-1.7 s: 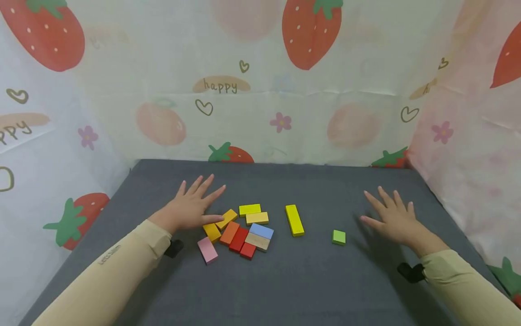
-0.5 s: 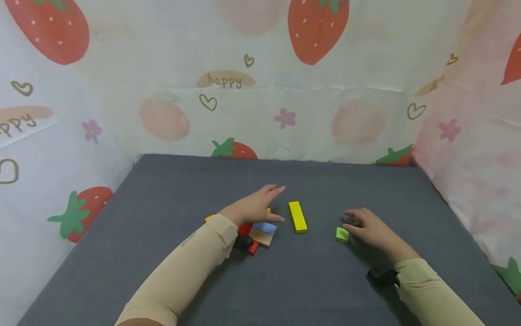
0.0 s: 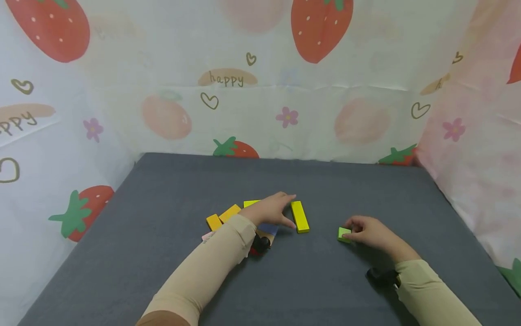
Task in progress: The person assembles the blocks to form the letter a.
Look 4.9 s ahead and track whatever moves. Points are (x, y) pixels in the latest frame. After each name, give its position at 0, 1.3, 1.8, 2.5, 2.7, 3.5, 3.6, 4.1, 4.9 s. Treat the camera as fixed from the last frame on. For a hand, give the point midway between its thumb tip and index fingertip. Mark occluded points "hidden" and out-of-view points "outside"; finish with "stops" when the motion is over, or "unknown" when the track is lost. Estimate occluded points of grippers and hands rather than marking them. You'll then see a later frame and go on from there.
long yellow block: (300, 216) (310, 216) (314, 215) (318, 214) stops
small green block: (344, 235) (343, 234) (334, 232) (327, 236) (326, 235) stops
left hand: (291, 208) (303, 211) (307, 210) stops
right hand: (334, 229) (335, 230) (327, 229) (323, 232) (322, 231) unknown

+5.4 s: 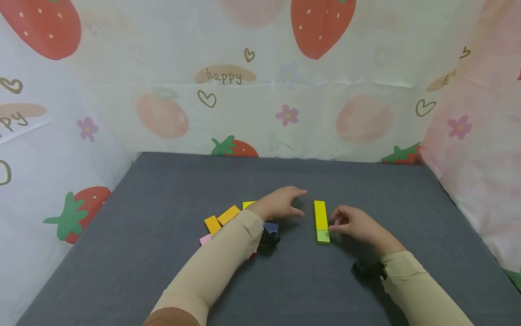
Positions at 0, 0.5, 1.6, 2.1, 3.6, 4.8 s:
pale yellow-orange block: (257, 215) (257, 215) (263, 215) (263, 215) (263, 216) (281, 204)
left hand: (299, 201) (282, 200) (256, 210) (255, 212) (256, 214) (274, 202)

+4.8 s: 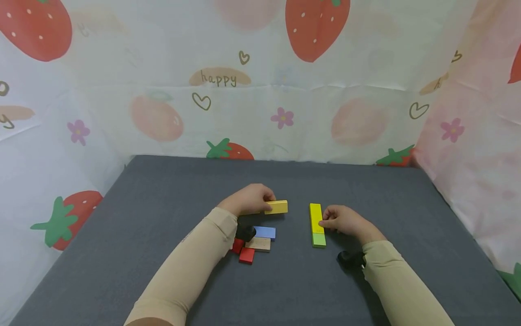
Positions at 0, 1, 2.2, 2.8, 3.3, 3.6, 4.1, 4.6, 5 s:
pale yellow-orange block: (277, 207) (293, 206) (299, 205) stops
left hand: (270, 205) (285, 202) (290, 200) (291, 202) (288, 199) (281, 193) (261, 188) (249, 198) (245, 201)

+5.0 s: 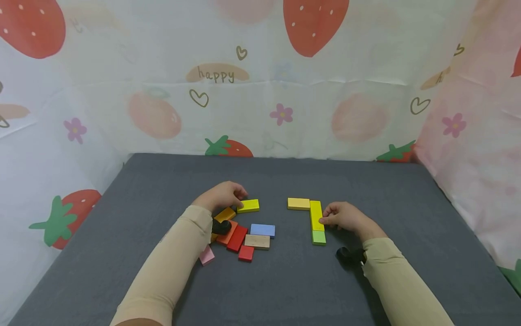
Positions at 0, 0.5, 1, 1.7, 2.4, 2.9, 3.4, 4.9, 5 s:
short bright yellow block: (248, 206) (248, 206) (248, 206) (256, 203) (270, 202) (275, 202) stops
left hand: (244, 199) (243, 204) (243, 205) (251, 200) (264, 198) (269, 198) (268, 198) (272, 201) (272, 201)

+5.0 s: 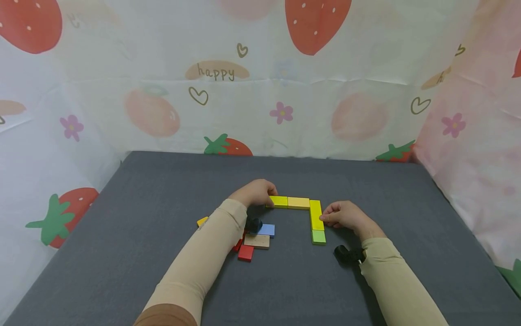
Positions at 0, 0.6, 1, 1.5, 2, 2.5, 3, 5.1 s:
light blue block: (265, 230) (265, 230) (265, 230) (265, 230) (265, 230) (265, 230) (265, 230) (276, 217)
left hand: (272, 200) (272, 200) (269, 197) (258, 196) (259, 210) (262, 222) (261, 226) (272, 210)

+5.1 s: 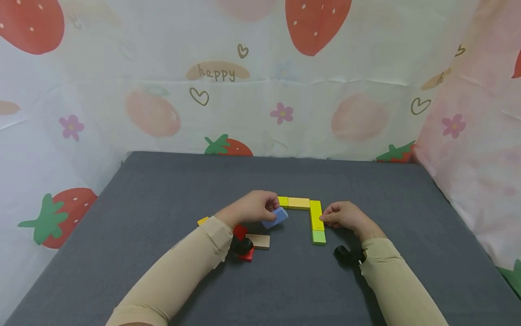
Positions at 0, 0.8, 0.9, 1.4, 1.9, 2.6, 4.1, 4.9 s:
light blue block: (276, 217) (297, 231) (301, 234) (317, 250) (320, 253) stops
left hand: (272, 210) (291, 222) (294, 224) (306, 238) (309, 242) (310, 246) (309, 260) (300, 244)

